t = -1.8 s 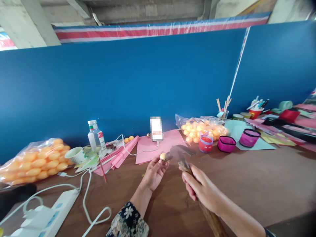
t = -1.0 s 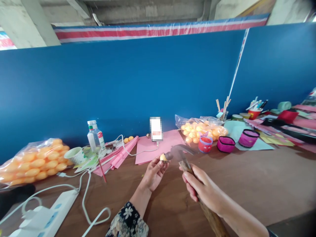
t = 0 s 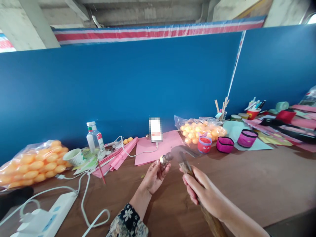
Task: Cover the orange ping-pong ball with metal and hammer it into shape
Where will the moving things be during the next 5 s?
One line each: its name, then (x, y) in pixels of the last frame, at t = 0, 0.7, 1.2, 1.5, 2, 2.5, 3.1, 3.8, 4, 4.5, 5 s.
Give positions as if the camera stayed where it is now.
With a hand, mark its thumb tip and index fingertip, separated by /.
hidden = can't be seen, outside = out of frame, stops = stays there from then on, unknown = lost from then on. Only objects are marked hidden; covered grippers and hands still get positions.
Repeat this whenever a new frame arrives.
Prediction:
claw hammer with wooden handle: (195, 184) (194, 185) (191, 185) (190, 185) (214, 177) (250, 175) (246, 170) stops
left hand: (160, 160)/(164, 159) (158, 159)/(163, 160) (158, 159)/(160, 160) (158, 159)/(162, 160) (159, 159)/(162, 157) (159, 159)/(162, 159) (158, 159)/(163, 158) (157, 158)/(162, 158) (157, 158)/(160, 157) (158, 159)/(157, 152) (160, 159)/(159, 154)
right hand: (187, 174)/(186, 180) (185, 175)/(185, 182) (182, 176)/(181, 180) (180, 177)/(179, 180) (214, 180)/(210, 175) (241, 173)/(234, 167) (187, 160)/(183, 156) (172, 147)/(172, 149) (170, 152)/(169, 152) (168, 158)/(166, 159) (169, 158)/(167, 159)

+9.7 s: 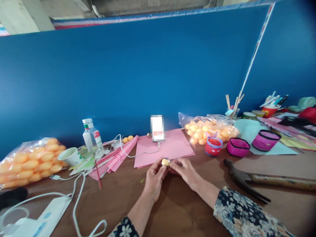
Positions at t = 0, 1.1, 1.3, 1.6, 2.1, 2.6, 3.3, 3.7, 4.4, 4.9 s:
right hand: (171, 164)/(171, 167) (169, 166)/(168, 160) (170, 165)/(168, 160) (170, 165)/(169, 159) (170, 166)/(168, 157) (170, 166)/(168, 158) (170, 168)/(166, 156) (169, 168)/(166, 155) (168, 172)/(164, 162) (168, 171)/(166, 162)

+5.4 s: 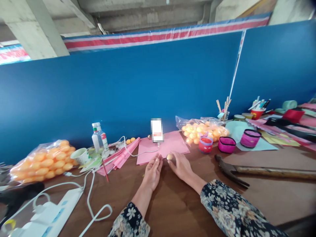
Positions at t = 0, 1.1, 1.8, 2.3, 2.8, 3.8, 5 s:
left hand: (158, 159)/(158, 154) (160, 166)/(159, 161) (163, 168)/(162, 163) (165, 169)/(164, 164) (166, 170)/(165, 165) (166, 169)/(166, 166) (167, 171)/(169, 168)
right hand: (171, 161)/(170, 154) (180, 153)/(181, 150) (180, 152)/(180, 152) (178, 153)/(178, 152) (179, 153)/(177, 153) (176, 155)/(175, 155) (175, 156)/(174, 156)

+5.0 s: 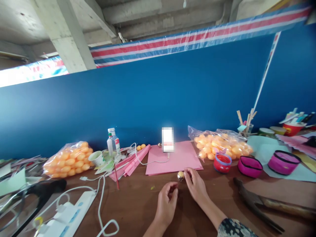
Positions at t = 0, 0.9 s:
left hand: (177, 190)/(178, 185) (177, 184)/(178, 179)
right hand: (186, 172)/(185, 171) (181, 179)/(180, 170)

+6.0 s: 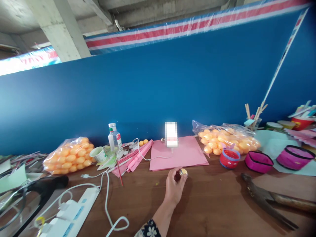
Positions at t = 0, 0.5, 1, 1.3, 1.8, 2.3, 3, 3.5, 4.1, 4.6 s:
orange ping-pong ball with metal cover: (183, 172) (184, 172) (183, 171) (177, 169) (180, 168) (180, 169) (182, 168) (182, 168) (180, 168) (180, 169)
left hand: (185, 175)/(182, 168) (186, 175)/(182, 168) (185, 175)/(182, 168) (178, 169)/(176, 164) (180, 170)/(177, 161) (176, 168)/(177, 162) (178, 169)/(178, 164) (179, 169)/(179, 165) (176, 168)/(178, 163) (175, 168)/(177, 162)

